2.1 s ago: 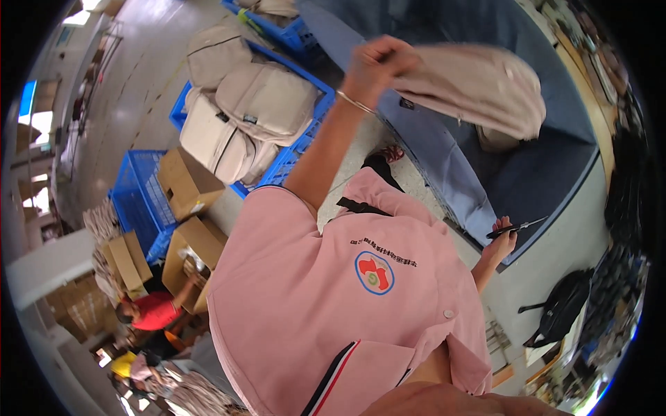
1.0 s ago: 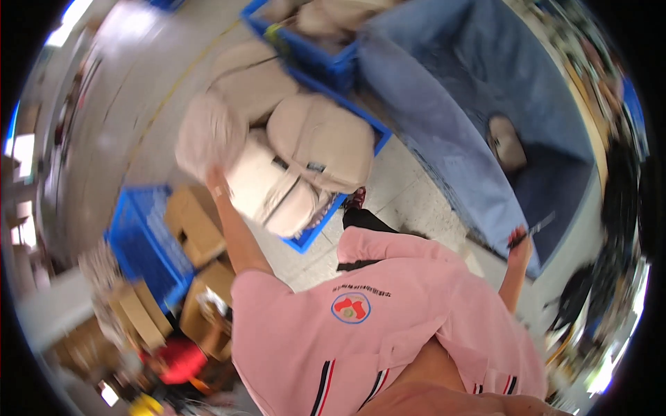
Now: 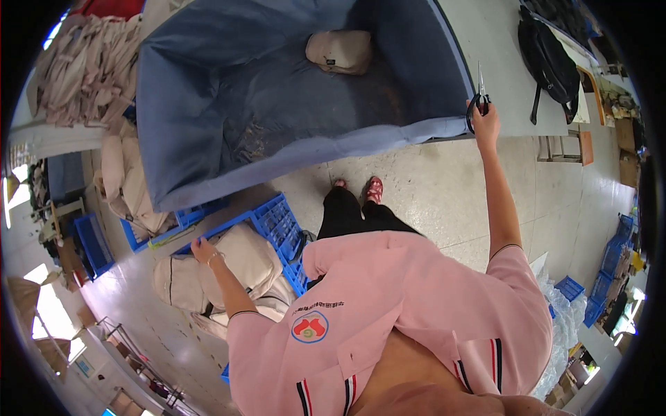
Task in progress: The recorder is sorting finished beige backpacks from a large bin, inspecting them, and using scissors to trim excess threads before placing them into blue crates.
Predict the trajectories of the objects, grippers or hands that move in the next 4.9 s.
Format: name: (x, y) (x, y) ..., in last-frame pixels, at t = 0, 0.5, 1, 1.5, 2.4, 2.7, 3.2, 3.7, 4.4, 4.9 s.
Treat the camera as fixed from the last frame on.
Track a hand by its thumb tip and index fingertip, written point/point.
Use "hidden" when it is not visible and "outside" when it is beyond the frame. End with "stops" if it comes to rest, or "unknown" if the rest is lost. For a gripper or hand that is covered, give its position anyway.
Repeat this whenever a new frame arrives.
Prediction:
beige backpack: (339, 52) (339, 52) (339, 52) (345, 52) (300, 0) (393, 110) (395, 84) (390, 132) stops
black-handled scissors: (481, 96) (486, 67) (501, 92) (497, 90) (496, 118) (500, 169) (484, 165) (453, 153) stops
left hand: (200, 237)/(194, 237) (324, 93)/(324, 97) (352, 80)/(357, 86) (342, 61)/(342, 63) outside (377, 143)/(373, 143) (378, 45)/(376, 48) (323, 170)/(326, 170) (326, 150)/(325, 147) (333, 144)/(332, 144)
right hand: (469, 101)/(477, 111) (479, 74)/(488, 74) (497, 89)/(503, 88) (494, 90)/(502, 86) (487, 116)/(489, 126) (494, 163)/(494, 173) (482, 162)/(474, 166) (439, 157)/(442, 161) stops

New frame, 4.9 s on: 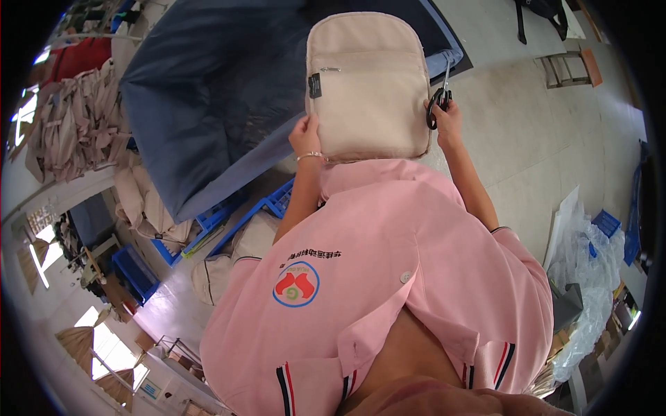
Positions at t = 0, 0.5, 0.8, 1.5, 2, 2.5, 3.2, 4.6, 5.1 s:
beige backpack: (368, 88) (322, 84) (284, 110) (286, 117) (280, 117) (280, 112) (308, 95) (253, 199) (250, 308)
black-handled scissors: (442, 94) (463, 78) (436, 78) (344, 100) (340, 99) (339, 99) (377, 78) (356, 91) (325, 156)
left hand: (313, 114)/(314, 114) (250, 104)/(246, 96) (280, 76)/(279, 74) (269, 82)/(271, 79) (268, 85)/(270, 83) (271, 79)/(272, 77) (246, 148)/(248, 146) (256, 249)/(249, 248) (258, 352)/(254, 353)
right hand: (427, 100)/(435, 102) (454, 79)/(454, 76) (423, 88)/(424, 85) (347, 122)/(364, 99) (341, 121)/(361, 102) (344, 116)/(358, 103) (363, 90)/(370, 94) (356, 113)/(365, 100) (332, 170)/(337, 154)

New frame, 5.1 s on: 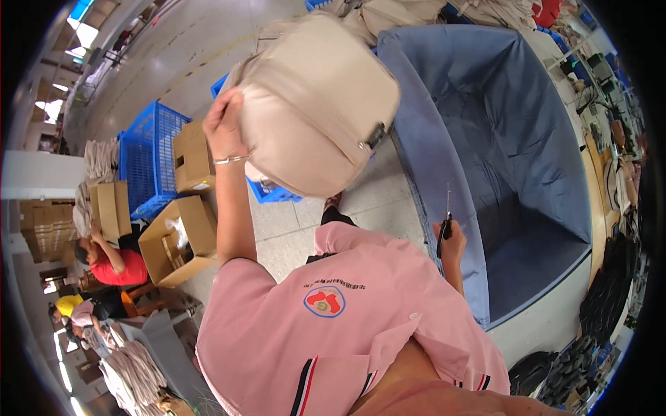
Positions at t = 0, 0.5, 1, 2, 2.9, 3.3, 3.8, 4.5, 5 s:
beige backpack: (233, 90) (233, 90) (233, 90) (233, 90) (204, 44) (197, 49) (196, 44) (195, 42) (183, 44)
beige backpack: (312, 106) (295, 91) (302, 94) (286, 57) (255, 32) (255, 38) (251, 37) (244, 32) (219, 19)
black-handled scissors: (446, 220) (398, 179) (468, 158) (468, 157) (440, 168) (391, 128) (414, 106) (399, 79) (382, 36)
blue plastic crate of backpacks: (276, 140) (276, 140) (276, 140) (277, 97) (254, 83) (248, 86) (246, 81) (240, 71) (227, 56)
left hand: (238, 99)/(237, 93) (267, 118)/(246, 107) (281, 120)/(272, 102) (297, 119)/(292, 108) (280, 89)/(277, 94) (277, 82)/(278, 89) (277, 63)/(278, 69) (263, 46)/(262, 50) (251, 26)/(249, 28)
right hand: (434, 224)/(446, 231) (386, 180)/(400, 187) (455, 159)/(460, 170) (460, 161)/(466, 167) (429, 169)/(437, 175) (380, 131)/(380, 134) (399, 110)/(401, 115) (392, 80)/(390, 83) (382, 35)/(375, 41)

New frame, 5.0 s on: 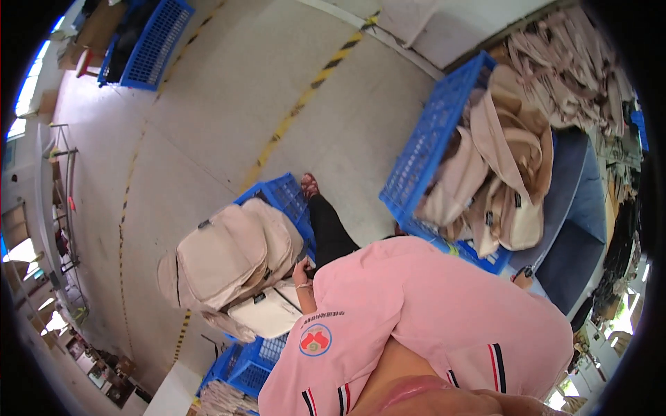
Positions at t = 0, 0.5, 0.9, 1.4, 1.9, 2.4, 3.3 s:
beige backpack: (223, 257) (202, 147) (202, 147) (202, 147) (211, 148) (165, 178) (225, 310)
black-handled scissors: (528, 272) (504, 188) (364, 73) (250, 105) (241, 123) (160, 154) (200, 209)
blue plastic crate of backpacks: (255, 255) (256, 241) (265, 262) (273, 252) stops
left hand: (304, 257)/(305, 262) (294, 233)/(296, 241) (338, 243)/(340, 250) (382, 232)/(382, 228) (403, 197)/(405, 194) (376, 186)/(381, 187) (329, 195)/(334, 193)
right hand: (525, 264)/(518, 270) (493, 188)/(494, 191) (364, 81)/(369, 78) (255, 116)/(256, 114) (242, 130)/(243, 127) (170, 162)/(166, 156) (209, 212)/(207, 208)

